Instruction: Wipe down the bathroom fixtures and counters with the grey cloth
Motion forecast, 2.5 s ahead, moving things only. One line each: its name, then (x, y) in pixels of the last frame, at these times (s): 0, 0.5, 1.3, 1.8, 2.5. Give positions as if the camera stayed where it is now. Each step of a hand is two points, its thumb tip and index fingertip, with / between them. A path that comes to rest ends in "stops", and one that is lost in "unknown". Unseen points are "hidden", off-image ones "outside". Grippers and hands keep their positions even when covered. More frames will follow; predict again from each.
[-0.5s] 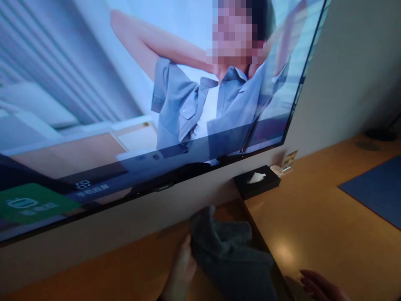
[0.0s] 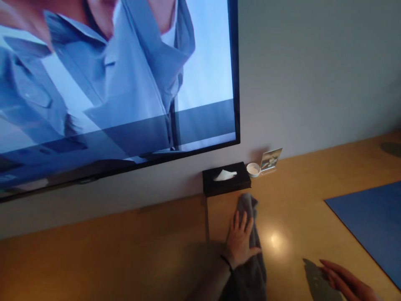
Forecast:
grey cloth: (251, 247) (246, 225) (204, 182) (207, 217) (220, 215)
left hand: (266, 260)/(257, 224) (252, 201)/(258, 191) (201, 197)/(206, 183) (204, 209)/(205, 195) (240, 228)/(240, 212)

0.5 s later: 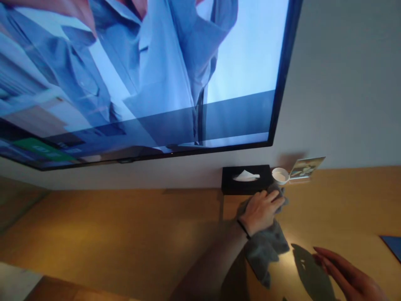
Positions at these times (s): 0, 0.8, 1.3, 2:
grey cloth: (263, 236) (223, 177) (221, 212) (235, 215)
left hand: (274, 211)/(283, 202) (218, 191)/(225, 178) (219, 203)/(222, 189) (254, 233)/(257, 217)

